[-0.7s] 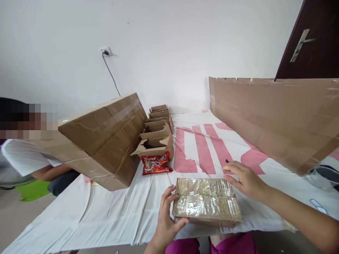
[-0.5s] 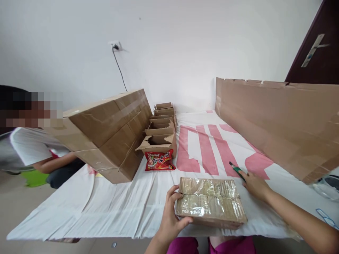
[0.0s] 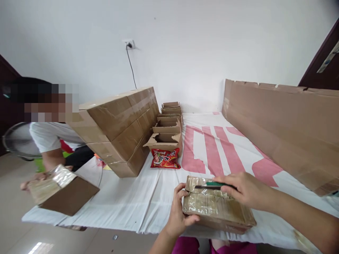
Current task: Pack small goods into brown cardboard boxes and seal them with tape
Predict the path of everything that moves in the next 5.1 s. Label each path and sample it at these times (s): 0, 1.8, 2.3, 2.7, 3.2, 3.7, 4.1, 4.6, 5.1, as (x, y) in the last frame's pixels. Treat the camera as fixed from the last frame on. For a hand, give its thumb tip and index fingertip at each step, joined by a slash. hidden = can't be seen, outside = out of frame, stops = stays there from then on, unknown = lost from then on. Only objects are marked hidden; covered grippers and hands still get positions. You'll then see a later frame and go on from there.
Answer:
small taped cardboard box: (217, 205) (221, 202) (222, 212) (218, 204) (197, 192) (210, 194) stops
green utility knife: (215, 186) hidden (256, 211) (261, 209) (267, 206) stops
purple tissue pack: hidden hidden (218, 205) (216, 200) (196, 191) (210, 192) hidden hidden hidden
left hand: (198, 221)/(189, 195) (196, 220)/(182, 192) (197, 223)/(189, 197) (194, 221)/(183, 194) (182, 208)/(180, 197) (188, 210)/(183, 194) (187, 210)/(184, 196) (180, 204)/(181, 193) (187, 189)/(190, 182)

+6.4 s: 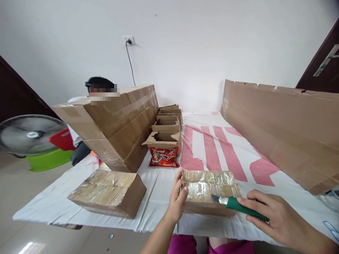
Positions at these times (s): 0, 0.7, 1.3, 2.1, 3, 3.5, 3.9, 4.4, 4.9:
small taped cardboard box: (210, 192) (209, 191) (213, 191) (223, 197) (220, 194) (222, 196) (222, 197) (221, 197) (224, 198)
green utility knife: (238, 206) (227, 203) (219, 212) (265, 210) stops
strip of clear tape: hidden hidden hidden hidden hidden hidden (208, 194) (212, 186) (229, 169)
left hand: (187, 186)/(188, 191) (186, 186)/(189, 187) (192, 189)/(196, 185) (197, 189)/(200, 190) (197, 191)/(202, 187) (197, 190)/(202, 185) (198, 191)/(203, 187) (199, 191)/(202, 191) (198, 194)/(202, 187)
right hand: (251, 215)/(237, 203) (239, 210)/(228, 203) (231, 215)/(221, 205) (255, 183)/(252, 179) (206, 209)/(205, 214) (209, 214)/(204, 214) (211, 192)/(213, 197) (214, 181)/(216, 184) (236, 163)/(237, 166)

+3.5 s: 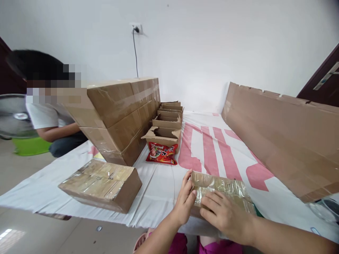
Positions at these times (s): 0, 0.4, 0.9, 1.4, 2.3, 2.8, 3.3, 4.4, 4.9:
small taped cardboard box: (221, 198) (221, 198) (219, 198) (222, 199) (226, 203) (227, 209) (225, 209) stops
strip of clear tape: hidden (208, 194) (212, 186) (228, 171) hidden hidden hidden hidden hidden
left hand: (196, 189)/(200, 185) (197, 190)/(201, 187) (198, 191)/(200, 191) (197, 193)/(200, 186) (203, 222)/(205, 214) (204, 210)/(209, 204) (202, 215)/(209, 204) (203, 218)/(210, 204) (202, 218)/(210, 205)
right hand: (207, 214)/(202, 214) (210, 192)/(212, 197) (214, 182)/(215, 185) (236, 166)/(237, 169) (272, 226)/(272, 230) (264, 194)/(258, 191) (217, 190)/(214, 193) (216, 193)/(213, 191) (215, 185)/(213, 185)

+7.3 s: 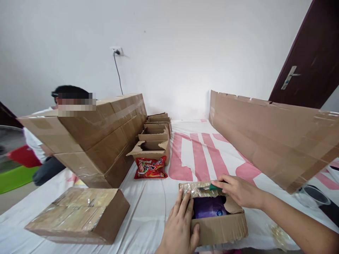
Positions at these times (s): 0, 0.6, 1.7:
green utility knife: (215, 187) (213, 186) (222, 185)
left hand: (192, 224)/(195, 199) (197, 199)/(194, 191) (196, 191)/(198, 189)
right hand: (226, 189)/(211, 184) (220, 189)/(207, 183) (227, 190)/(219, 181)

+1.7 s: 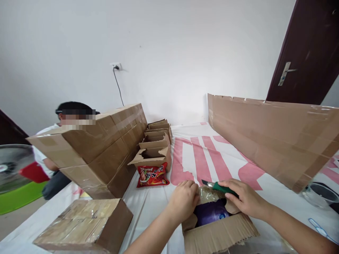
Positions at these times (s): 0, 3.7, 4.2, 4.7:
small taped cardboard box: (216, 220) (196, 219) (203, 220) (215, 220)
green utility knife: (221, 188) (250, 201) stops
purple tissue pack: (212, 213) (200, 217) (205, 216) (213, 215)

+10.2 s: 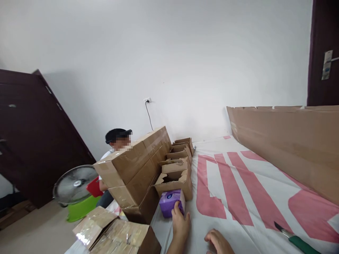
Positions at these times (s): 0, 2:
purple tissue pack: (172, 202) (168, 192)
small taped cardboard box: (127, 240) outside
left hand: (185, 212)/(178, 202) outside
right hand: outside/(206, 244) outside/(204, 236)

